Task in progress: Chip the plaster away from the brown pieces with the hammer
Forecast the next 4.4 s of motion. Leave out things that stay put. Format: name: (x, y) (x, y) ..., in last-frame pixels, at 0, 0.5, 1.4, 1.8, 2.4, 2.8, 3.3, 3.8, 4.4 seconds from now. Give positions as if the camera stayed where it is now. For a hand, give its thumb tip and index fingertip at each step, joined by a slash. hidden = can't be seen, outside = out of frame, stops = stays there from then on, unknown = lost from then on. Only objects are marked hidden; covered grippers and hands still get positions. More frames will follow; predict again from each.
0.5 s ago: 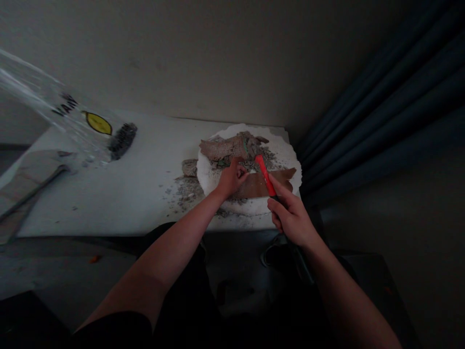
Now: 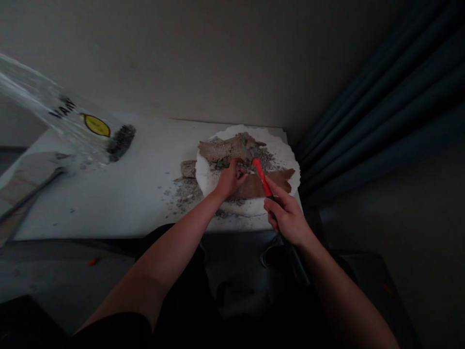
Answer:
red and black claw hammer: (267, 190) (266, 195) (264, 197) (267, 194) (263, 199) (269, 194) (290, 189) (281, 189) (280, 190)
thin metal nail: (248, 174) (246, 173) (240, 172) (235, 165) (222, 160) (184, 168) (208, 205) hidden hidden
left hand: (245, 176)/(243, 163) (246, 176)/(243, 162) (240, 172)/(240, 157) (236, 166)/(234, 155) (222, 160)/(220, 150) (187, 169)/(181, 159) (203, 210)/(205, 209) (207, 206)/(210, 203) (205, 210)/(210, 208)
right hand: (264, 201)/(264, 178) (263, 203)/(263, 181) (262, 205)/(261, 184) (263, 203)/(263, 182) (259, 207)/(260, 186) (265, 204)/(267, 180) (284, 192)/(288, 173) (277, 194)/(277, 174) (275, 194)/(274, 174)

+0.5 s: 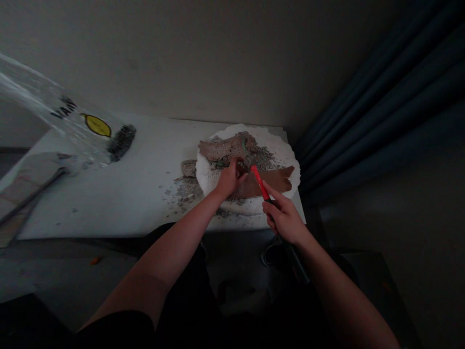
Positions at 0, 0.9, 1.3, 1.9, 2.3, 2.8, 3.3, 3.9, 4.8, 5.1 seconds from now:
red and black claw hammer: (265, 194) (264, 196) (266, 193) (262, 198) (269, 193) (289, 188) (280, 188) (279, 189) hidden hidden
thin metal nail: (246, 173) (240, 171) (235, 164) (222, 160) (184, 167) (208, 205) hidden hidden hidden hidden
thin metal nail: hidden hidden hidden hidden hidden hidden hidden (212, 204) (248, 173) (248, 170)
left hand: (245, 175)/(243, 162) (240, 172)/(240, 156) (236, 166)/(234, 154) (222, 159)/(220, 149) (187, 169)/(181, 159) (203, 209)/(205, 209) (207, 205)/(210, 202) (205, 209)/(210, 207) (249, 175)/(249, 175) (247, 171)/(246, 171)
right hand: (263, 202)/(263, 180) (262, 204)/(261, 183) (262, 202)/(262, 181) (259, 206)/(260, 185) (265, 203)/(267, 179) (284, 192)/(287, 172) (276, 193)/(277, 173) (274, 193)/(274, 174) unknown

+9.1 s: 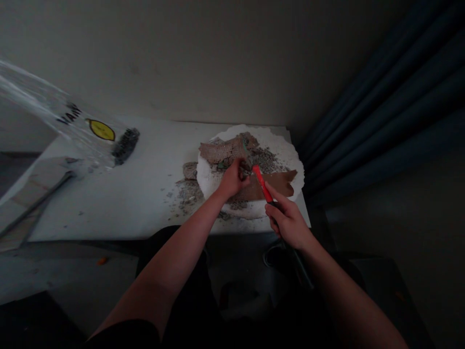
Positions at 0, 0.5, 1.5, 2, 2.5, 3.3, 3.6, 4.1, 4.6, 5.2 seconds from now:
red and black claw hammer: (268, 197) (269, 197) (285, 189) (279, 194) (282, 190) stops
thin metal nail: (248, 174) (242, 165) (194, 193) hidden hidden hidden hidden hidden hidden hidden
thin metal nail: hidden hidden hidden (212, 213) (256, 206) (253, 173) stops
left hand: (248, 179)/(247, 163) (238, 172)/(241, 158) (195, 197)/(193, 199) (204, 225)/(206, 225) (249, 207)/(255, 206) (251, 172)/(252, 172) stops
right hand: (265, 205)/(265, 183) (266, 207)/(266, 184) (280, 193)/(282, 171) (275, 199)/(277, 178) (279, 198)/(279, 177) stops

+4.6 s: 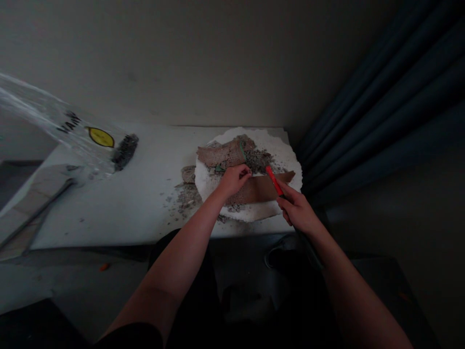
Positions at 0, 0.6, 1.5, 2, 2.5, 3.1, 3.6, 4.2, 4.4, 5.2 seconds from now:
red and black claw hammer: (280, 193) (281, 192) (273, 194) (271, 196) (275, 193) (273, 194) (276, 193) (273, 194) (269, 197) (270, 200)
thin metal nail: (253, 174) (253, 175) (252, 177) (251, 175) (253, 174) (253, 174) (253, 175) (254, 175) (251, 176) (235, 172)
left hand: (250, 175)/(250, 176) (250, 176)/(251, 176) (250, 178)/(247, 166) (249, 179)/(247, 166) (250, 179)/(248, 166) (251, 179)/(248, 168) (250, 179)/(247, 165) (251, 179)/(248, 166) (250, 180)/(248, 166) (231, 174)/(233, 158)
right hand: (276, 198)/(275, 179) (277, 199)/(277, 179) (272, 203)/(270, 179) (269, 204)/(268, 180) (270, 204)/(270, 179) (268, 206)/(266, 182) (271, 204)/(272, 179) (267, 206)/(266, 182) (267, 206)/(266, 183) (265, 210)/(266, 187)

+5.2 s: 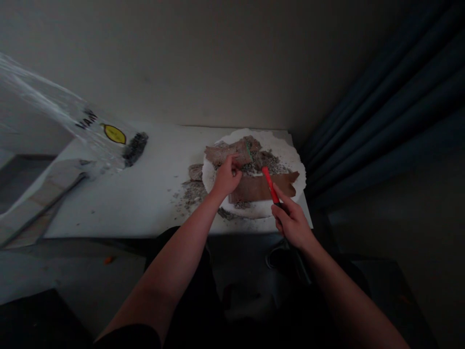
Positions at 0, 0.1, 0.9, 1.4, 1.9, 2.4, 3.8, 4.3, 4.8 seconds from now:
red and black claw hammer: (275, 197) (268, 200) (268, 206) (269, 205) (290, 195) (293, 189) (291, 189) (277, 194) (280, 192)
thin metal nail: (240, 171) (233, 168) (221, 212) hidden hidden hidden hidden hidden hidden
thin metal nail: hidden hidden hidden (224, 214) (244, 202) (258, 173) stops
left hand: (237, 173)/(239, 157) (231, 173)/(232, 157) (216, 217)/(220, 214) (217, 218)/(222, 217) (241, 209)/(246, 206) (256, 171)/(256, 171) (256, 175)/(258, 173) (256, 176)/(253, 163) (257, 177)/(255, 163)
right hand: (270, 206)/(270, 185) (267, 208)/(267, 188) (262, 213)/(264, 190) (265, 212)/(266, 189) (286, 201)/(287, 179) (288, 191)/(290, 175) (288, 194)/(289, 175) (277, 201)/(275, 179) (277, 200)/(277, 178)

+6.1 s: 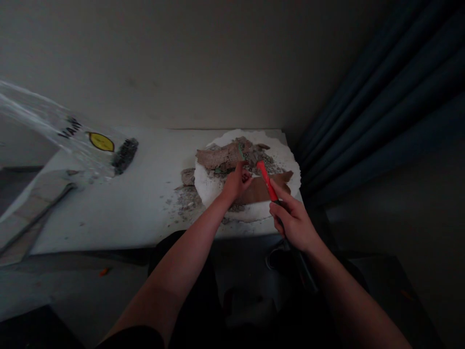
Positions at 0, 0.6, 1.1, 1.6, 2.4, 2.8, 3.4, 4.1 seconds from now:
thin metal nail: (254, 175) (250, 176) (243, 170) (242, 169) (204, 214) hidden hidden hidden
thin metal nail: hidden hidden hidden hidden hidden (211, 213) (251, 210) (253, 175)
left hand: (251, 179)/(249, 164) (251, 180)/(246, 159) (240, 173)/(240, 156) (240, 174)/(242, 157) (202, 216)/(201, 214) (206, 218)/(210, 216) (246, 214)/(252, 214) (251, 173)/(253, 172)

